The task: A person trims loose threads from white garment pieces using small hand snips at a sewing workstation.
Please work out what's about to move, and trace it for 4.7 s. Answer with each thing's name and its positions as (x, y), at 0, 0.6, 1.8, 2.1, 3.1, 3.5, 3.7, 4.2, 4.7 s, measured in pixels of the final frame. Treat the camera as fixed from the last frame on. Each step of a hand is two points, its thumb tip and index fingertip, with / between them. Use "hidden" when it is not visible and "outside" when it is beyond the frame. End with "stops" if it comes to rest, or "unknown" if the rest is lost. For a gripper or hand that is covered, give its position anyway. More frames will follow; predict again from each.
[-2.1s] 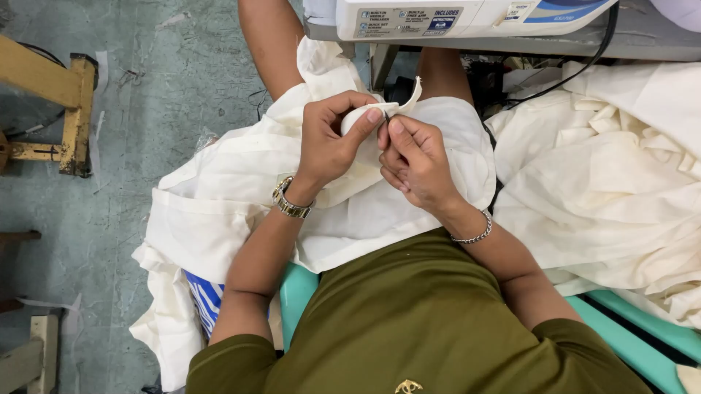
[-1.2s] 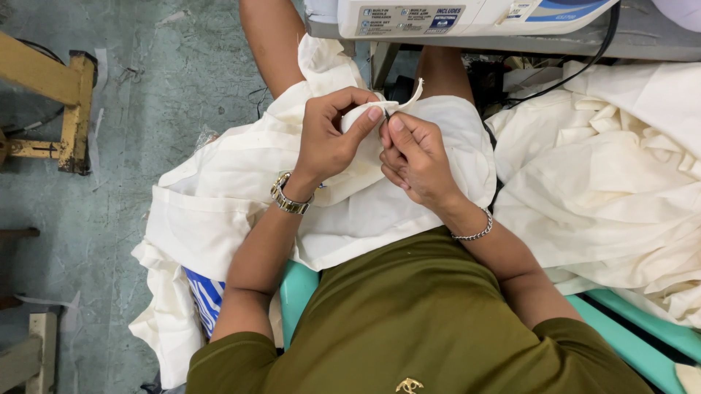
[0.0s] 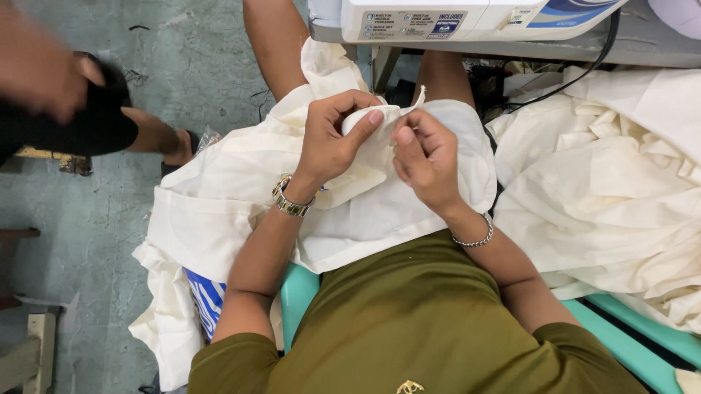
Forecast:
red thread snips: (414, 136) (421, 126) (415, 124) (403, 133) (274, 124) (301, 95) (354, 115) (333, 104) (279, 93)
white garment with logo: (322, 181) (323, 182) (329, 170) (321, 172) (303, 180) (333, 174) (345, 182) (354, 178) (348, 167)
left hand: (381, 109)/(387, 111) (391, 127)/(398, 136) (300, 88)/(320, 87) (381, 155)/(399, 120) (234, 103)/(287, 100) (271, 70)/(311, 78) (340, 87)/(366, 105) (321, 75)/(355, 95) (244, 71)/(286, 82)
right hand: (405, 128)/(394, 137) (406, 123)/(395, 132) (392, 135)/(398, 122) (388, 139)/(388, 130) (369, 137)/(371, 127) (396, 174)/(415, 185) (407, 199)/(439, 199) (387, 207)/(347, 203) (364, 219)/(336, 169)

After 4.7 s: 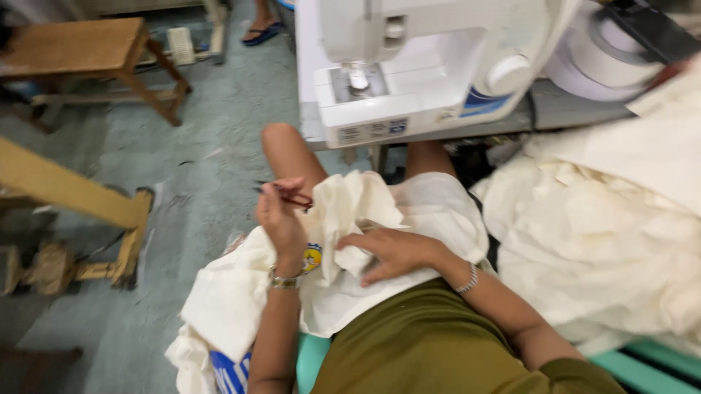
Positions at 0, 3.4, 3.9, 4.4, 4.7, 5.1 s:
red thread snips: (287, 196) (298, 207) (291, 197) (336, 211) (411, 200) (431, 190)
white garment with logo: hidden outside (695, 198) (665, 192) (534, 223) (496, 232)
left hand: (261, 185)/(291, 188) (297, 185)/(311, 209) (304, 187)/(307, 209) (360, 205)/(360, 201) (451, 228)/(465, 184) (465, 188)/(456, 209)
right hand: (364, 286)/(336, 246) outside unknown

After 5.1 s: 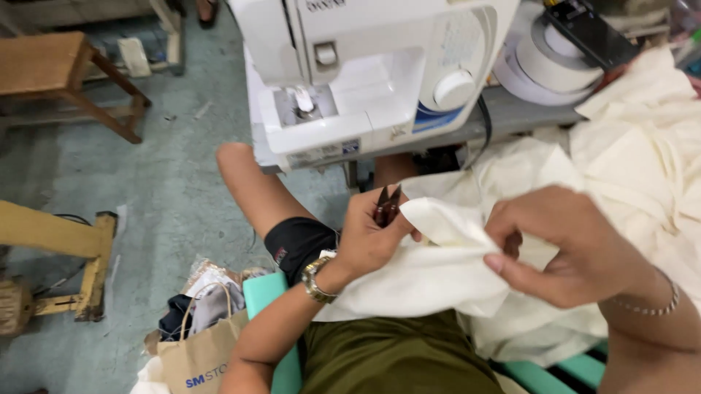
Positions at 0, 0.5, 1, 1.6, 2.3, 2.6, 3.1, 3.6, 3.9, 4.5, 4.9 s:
red thread snips: (386, 208) (382, 188) (373, 187) (355, 228) (422, 218) (410, 230) (377, 246) (374, 244) (386, 239) (377, 247) (373, 246)
white garment with logo: (449, 250) (439, 245) (436, 247) (412, 274) (376, 274) (378, 274) (385, 276) stops
left hand: (418, 205)/(413, 225) (420, 192)/(424, 194) (410, 187)/(409, 202) (354, 205)/(357, 247) (348, 222)/(353, 235) (347, 219)/(357, 223) (349, 217)/(359, 220) (353, 221)/(362, 224) stops
right hand: (483, 253)/(496, 256) (446, 252)/(457, 245) (453, 221)/(458, 199) (357, 235)/(357, 213) (428, 198)/(425, 201) (392, 236)/(398, 217) (360, 256)/(369, 239) (360, 250)/(369, 243) (366, 249)/(373, 234) (361, 254)/(370, 243) (359, 250)/(366, 245)

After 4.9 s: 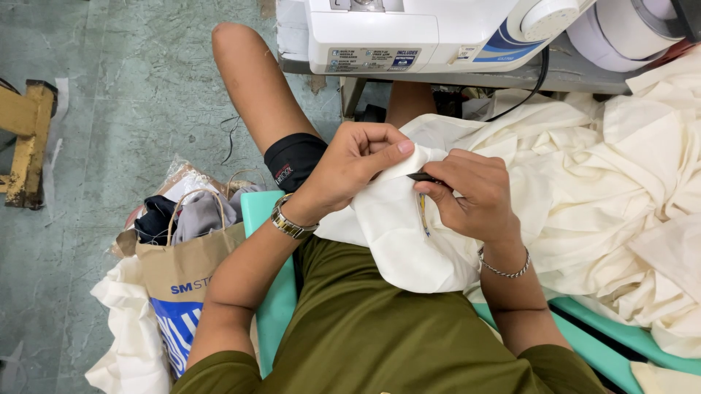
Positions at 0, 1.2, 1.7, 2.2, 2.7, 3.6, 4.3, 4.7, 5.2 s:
red thread snips: (432, 178) hidden hidden hidden hidden hidden (419, 166) (454, 164) (434, 161)
white garment with logo: (427, 217) (496, 189) (514, 190) (511, 198) (499, 191) (471, 185) (458, 178) (442, 179) (454, 187)
left hand: (405, 145)/(412, 154) (366, 174)/(352, 176) (371, 159)/(369, 159) (376, 155)/(372, 160) (337, 104)/(343, 129) (355, 103)/(350, 140) (369, 115)/(363, 145) (370, 108)/(360, 144) (342, 92)/(351, 135)
right hand: (417, 179)/(421, 176) (695, 131)/(700, 125) unknown

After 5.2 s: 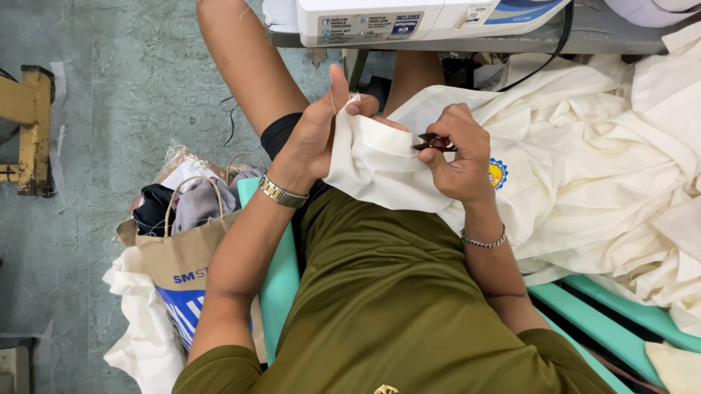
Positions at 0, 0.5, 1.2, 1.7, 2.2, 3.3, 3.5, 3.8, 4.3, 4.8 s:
red thread snips: (438, 142) (441, 149) (516, 149) (429, 162) (451, 183) (413, 146) (436, 135) (451, 128) (439, 112) (416, 144)
white garment with logo: (460, 170) (473, 168) (462, 162) (473, 161) (463, 161) (458, 166) (460, 166) (457, 167) (441, 166) (452, 166)
left hand: (336, 67)/(348, 116) (339, 70)/(349, 117) (322, 55)/(342, 104) (373, 94)/(377, 130) (348, 86)/(345, 128) (321, 68)/(330, 55) (374, 134)/(368, 103) (382, 143)/(391, 120) (384, 120)/(387, 124) (378, 110)/(377, 120)
right hand: (421, 154)/(428, 143) (408, 147)/(419, 149) (481, 124)/(482, 134) (398, 159)/(411, 160) (422, 183)/(432, 192) (377, 134)/(378, 149) (399, 124)/(400, 141) (418, 104)/(412, 123) (445, 111)/(429, 108) (396, 141)/(413, 137)

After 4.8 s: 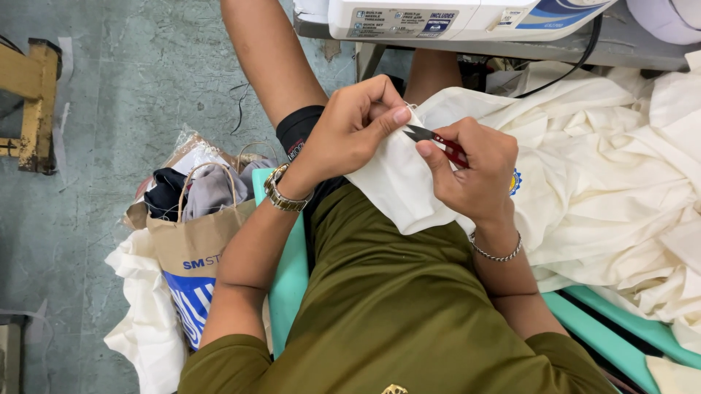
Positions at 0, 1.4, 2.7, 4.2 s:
red thread snips: (440, 146) (422, 146) (423, 179) (418, 177)
left hand: (406, 108)/(403, 119) (408, 103)/(404, 118) (371, 106)/(364, 117) (381, 145)/(418, 140)
right hand: (421, 141)/(437, 138) (402, 141)/(421, 139) (398, 182)/(407, 181) (413, 172)/(418, 173)

